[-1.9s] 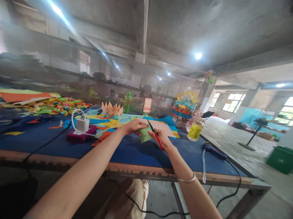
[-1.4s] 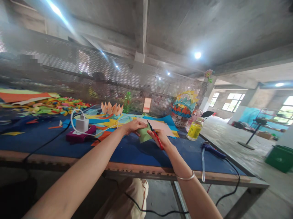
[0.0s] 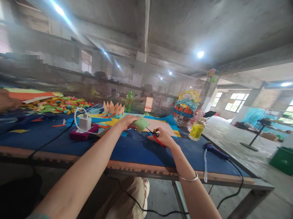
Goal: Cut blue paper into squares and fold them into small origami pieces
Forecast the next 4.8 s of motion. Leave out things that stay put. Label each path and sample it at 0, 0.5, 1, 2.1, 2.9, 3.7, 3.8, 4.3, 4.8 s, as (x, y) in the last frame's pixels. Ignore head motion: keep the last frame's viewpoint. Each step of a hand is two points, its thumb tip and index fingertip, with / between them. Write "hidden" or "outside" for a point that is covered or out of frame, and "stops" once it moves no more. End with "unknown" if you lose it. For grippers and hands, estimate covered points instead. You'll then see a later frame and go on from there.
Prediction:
red and yellow handled scissors: (156, 137) (161, 131) (159, 131) (163, 128) (163, 127) (165, 136) (164, 137) stops
green paper square: (141, 125) (141, 123) (142, 124) (147, 136) (148, 138) (146, 130) (146, 128) (157, 122) (161, 120)
left hand: (144, 117)/(142, 120) (140, 116)/(140, 117) (140, 116)/(141, 118) (152, 129)/(150, 132) (154, 130)/(151, 134) (149, 124)/(147, 124) (148, 122)/(147, 122) (149, 117)/(148, 123) (154, 135)/(150, 133)
right hand: (149, 137)/(155, 132) (154, 126)/(158, 125) (153, 130)/(158, 127) (160, 121)/(159, 125) (159, 120)/(158, 129) (164, 130)/(165, 131) (162, 127)/(162, 129) (162, 123)/(163, 128) (166, 122)/(166, 127)

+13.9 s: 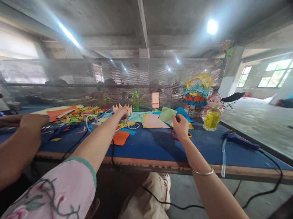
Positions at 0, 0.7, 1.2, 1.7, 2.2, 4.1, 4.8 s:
green paper square: (168, 116) (167, 116) (162, 119) (159, 124) (156, 120) hidden (123, 131)
right hand: (174, 116)/(175, 121) (173, 116)/(175, 122) (167, 118)/(169, 122) (163, 119)/(164, 120) (159, 124)/(159, 125) (160, 123)/(160, 122) (177, 129)/(177, 127)

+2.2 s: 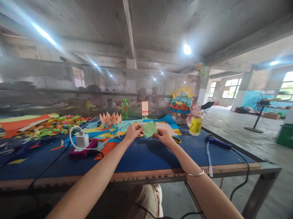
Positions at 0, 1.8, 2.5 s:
red and yellow handled scissors: (176, 139) (176, 139) (168, 138)
green paper square: (150, 129) hidden (114, 142)
right hand: (152, 133)/(152, 133) (153, 131)/(152, 130) (168, 136)/(169, 134)

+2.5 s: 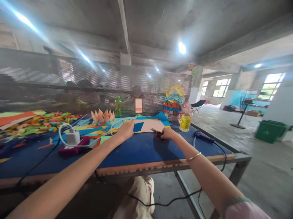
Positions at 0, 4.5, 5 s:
red and yellow handled scissors: (159, 134) (211, 206) (158, 130)
stack of blue paper squares: (138, 127) (148, 137) (142, 136)
left hand: (136, 129)/(134, 126) (143, 136)/(145, 137) (138, 134)/(141, 133)
right hand: (160, 133)/(160, 131) (203, 206)/(199, 188) (161, 136)/(160, 132)

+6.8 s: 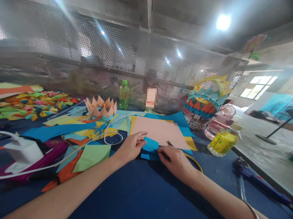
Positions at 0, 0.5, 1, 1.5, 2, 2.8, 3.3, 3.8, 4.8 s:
stack of blue paper squares: (149, 155) (149, 153) (147, 141) (148, 137) stops
single blue paper square: (151, 145) (156, 144) (155, 150) (155, 150) (150, 149) (154, 155) (153, 150) stops
left hand: (147, 141)/(148, 134) (148, 151)/(145, 135) (145, 143)/(150, 134) (151, 151)/(143, 156) (152, 145)/(146, 150) (154, 154)/(154, 149) (154, 146)/(151, 150) (153, 143)/(150, 149) (149, 153)/(148, 148)
right hand: (162, 153)/(158, 155) (164, 147)/(164, 150) (165, 155)/(163, 157) (164, 153)/(165, 152) (167, 148)/(163, 147) (166, 149)/(165, 144) (162, 157)/(161, 161) (164, 155)/(162, 156) (161, 155)/(162, 151)

